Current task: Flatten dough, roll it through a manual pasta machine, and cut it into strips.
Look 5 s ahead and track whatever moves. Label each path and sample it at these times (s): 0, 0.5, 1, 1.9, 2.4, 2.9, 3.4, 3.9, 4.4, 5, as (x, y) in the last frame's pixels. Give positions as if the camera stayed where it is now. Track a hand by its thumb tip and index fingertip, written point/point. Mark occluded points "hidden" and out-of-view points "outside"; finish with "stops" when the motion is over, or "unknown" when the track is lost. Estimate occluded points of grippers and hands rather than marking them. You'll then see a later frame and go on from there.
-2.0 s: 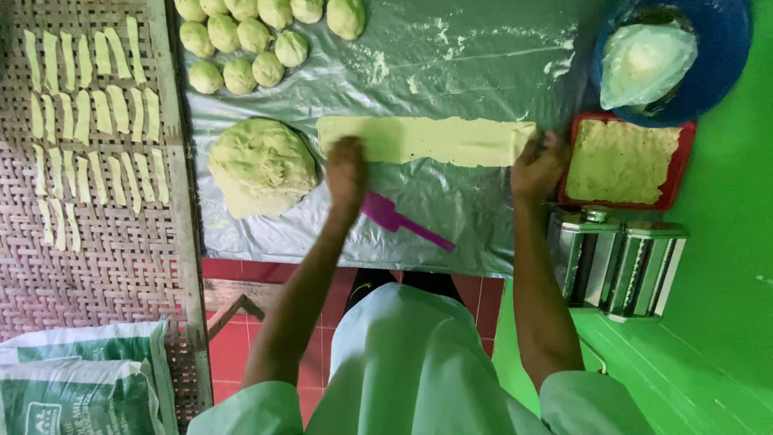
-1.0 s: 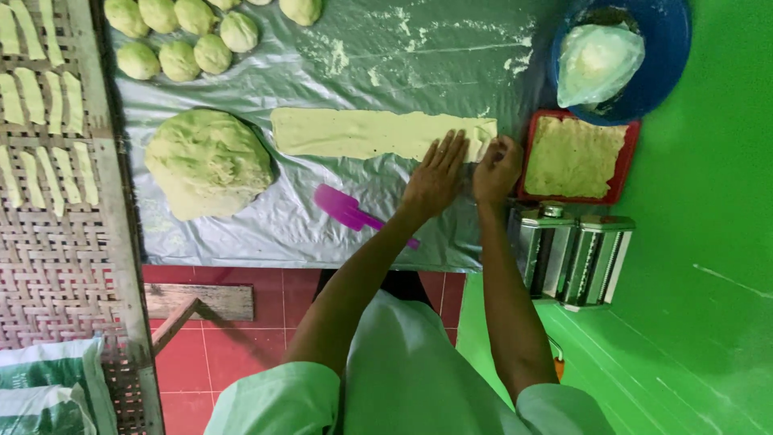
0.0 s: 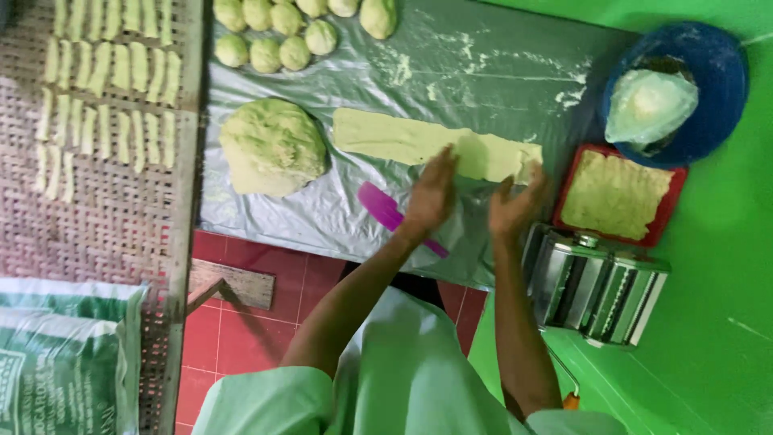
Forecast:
pink plastic knife: (394, 217) (381, 219) (366, 144) (343, 135) (338, 139) (338, 149) (339, 155) (337, 160) (343, 179) (341, 175)
left hand: (454, 184)/(458, 154) (361, 164)/(340, 129) (321, 130)/(337, 109) (328, 132)/(333, 109) (332, 133)/(335, 107) (336, 133)/(338, 106) (335, 132)/(338, 104) (334, 133)/(336, 101) (336, 135)/(342, 103) (342, 122)/(342, 105)
right hand: (512, 177)/(534, 161) (395, 246)/(399, 231) (358, 174)/(354, 175) (333, 169)/(345, 167) (325, 174)/(337, 174) (326, 187)/(337, 183) (329, 194)/(337, 190) (327, 199)/(335, 195) (332, 219)/(340, 215) (326, 205)/(330, 215)

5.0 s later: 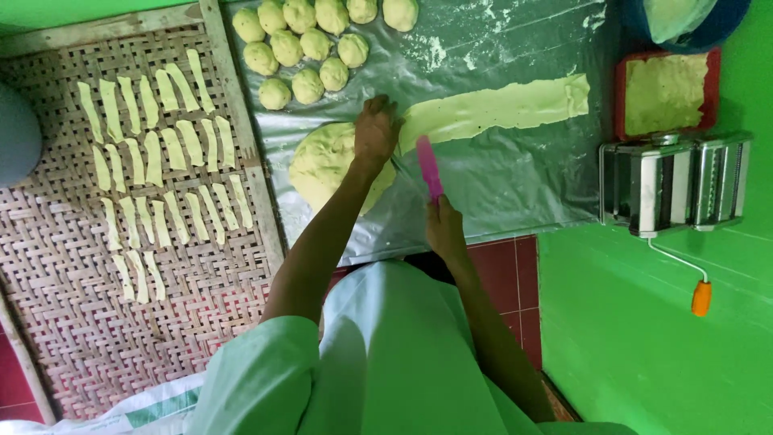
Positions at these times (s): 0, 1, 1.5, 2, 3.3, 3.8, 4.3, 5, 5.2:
pink plastic knife: (430, 170) (439, 146) (435, 149) (429, 135) (415, 138) (413, 144) (412, 154) (421, 164) (421, 163)
left hand: (402, 122)/(396, 106) (410, 128)/(409, 123) (404, 119)/(407, 115) (403, 111)/(405, 115) (399, 117)/(399, 121) (405, 113)/(399, 114) stops
right hand: (429, 203)/(431, 211) (435, 173)/(429, 180) (439, 173)/(429, 184) (432, 162)/(428, 171) (420, 177)/(423, 174) (415, 184)/(419, 178) (417, 190)/(420, 190) (424, 197)/(424, 201) (425, 198)/(425, 200)

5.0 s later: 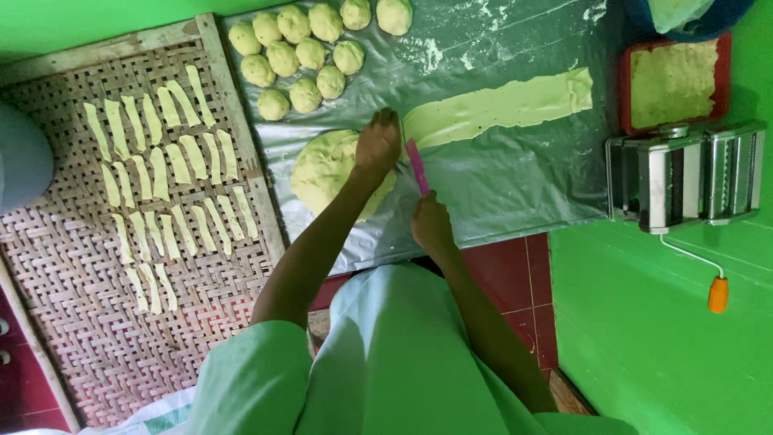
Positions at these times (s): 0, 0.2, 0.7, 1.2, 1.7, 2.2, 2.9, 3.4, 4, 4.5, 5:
pink plastic knife: (418, 169) (418, 169) (418, 168) (420, 178) (433, 192) (444, 178) (432, 131) (419, 134) stops
left hand: (394, 129)/(394, 120) (397, 142)/(392, 117) (407, 153)/(405, 139) (403, 158)/(403, 134) (403, 156)/(401, 135) (401, 159)/(400, 162) (409, 126)/(406, 117) (406, 118)/(404, 115) (399, 119)/(395, 119) (413, 136)/(419, 123) (414, 141)/(413, 117)
right hand: (423, 203)/(424, 206) (423, 203)/(424, 205) (423, 205)/(424, 206) (426, 210)/(429, 213) (436, 222)/(438, 226) (446, 211)/(446, 218) (440, 165)/(440, 167) (428, 168)/(431, 168) (428, 172)/(431, 167) (423, 181)/(429, 172) (419, 170)/(428, 172)

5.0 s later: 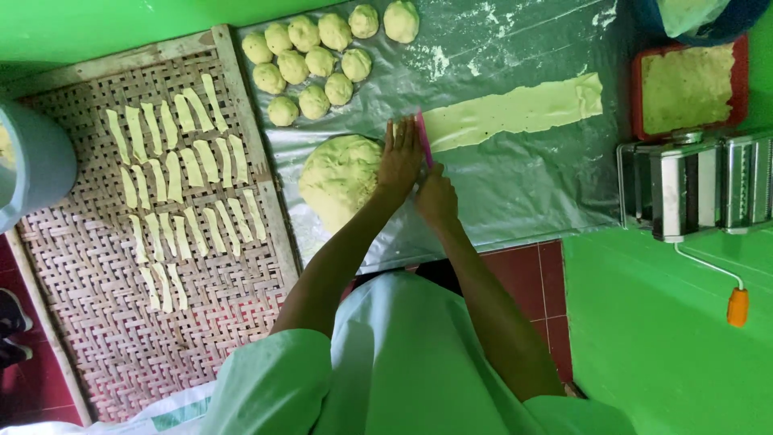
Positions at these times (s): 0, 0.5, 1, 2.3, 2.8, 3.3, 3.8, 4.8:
pink plastic knife: (424, 143) (427, 159) (430, 167) (454, 151) (439, 133) (428, 128) (430, 139) (443, 174)
left hand: (418, 147)/(417, 123) (419, 146)/(416, 122) (424, 157)/(414, 121) (421, 163)/(417, 162) (413, 151)/(411, 138) (420, 135)/(417, 114) (422, 133)/(415, 114) (425, 144)/(416, 110)
right hand: (423, 175)/(432, 177) (432, 201)/(438, 198) (433, 205)/(439, 202) (456, 179)/(455, 191) (445, 161)/(447, 171) (435, 167)/(439, 165) (432, 182)/(440, 176) (446, 205)/(452, 209)

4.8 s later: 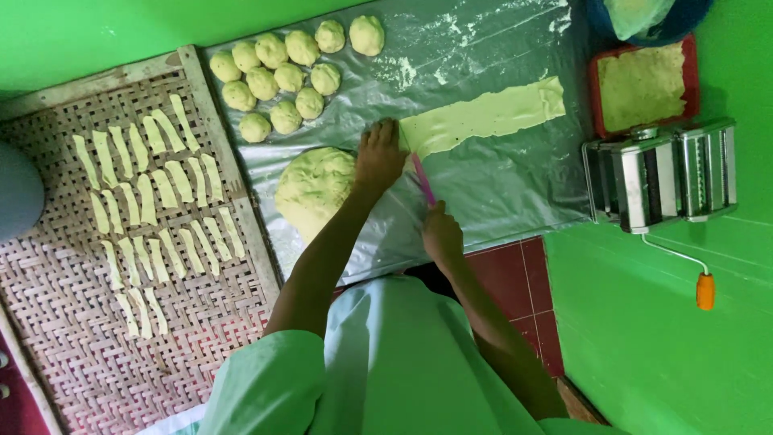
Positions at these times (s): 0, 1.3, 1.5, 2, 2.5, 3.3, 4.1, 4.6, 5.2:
pink plastic knife: (424, 182) (423, 129) (425, 137) (431, 160) (438, 189) (443, 189) (429, 121) (428, 128) (438, 149)
left hand: (405, 153)/(394, 122) (421, 150)/(415, 121) (421, 151)/(415, 121) (418, 152)/(414, 117) (415, 156)/(409, 120) (424, 168)/(426, 159) (429, 137)/(425, 115) (428, 141)/(423, 118) (432, 147)/(420, 117)
right hand: (428, 212)/(435, 215) (428, 163)/(433, 165) (433, 168)/(438, 172) (435, 193)/(445, 191) (446, 215)/(451, 220) (449, 214)/(453, 225) (433, 154)/(438, 157) (434, 165)/(442, 163) (445, 178)/(450, 184)

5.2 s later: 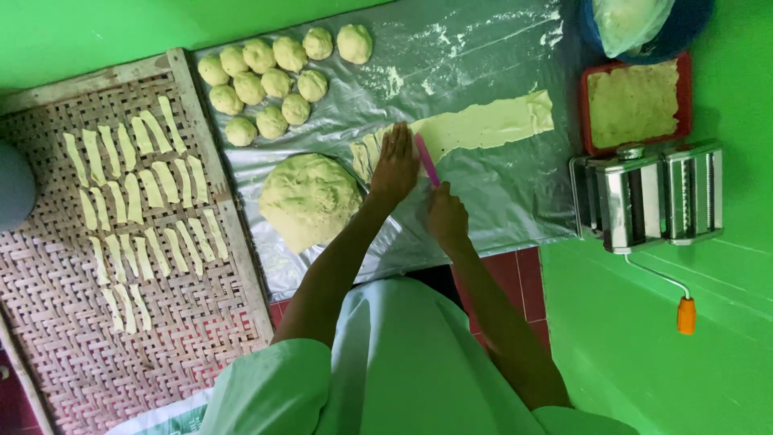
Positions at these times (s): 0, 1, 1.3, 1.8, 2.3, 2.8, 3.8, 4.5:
pink plastic knife: (428, 163) (441, 201) (453, 216) (464, 203) (469, 195) (465, 193) (440, 133) (444, 144)
left hand: (422, 160)/(410, 130) (420, 171)/(407, 130) (421, 171)/(409, 130) (430, 172)/(418, 137) (444, 186)/(442, 179) (416, 197)/(414, 192) (439, 139)/(434, 118) (440, 141)/(429, 120)
right hand: (434, 193)/(440, 198) (449, 230)/(456, 234) (460, 241)/(463, 250) (474, 227)/(477, 237) (478, 218)/(481, 229) (476, 212)/(478, 221) (448, 162)/(452, 167) (449, 173)/(455, 179)

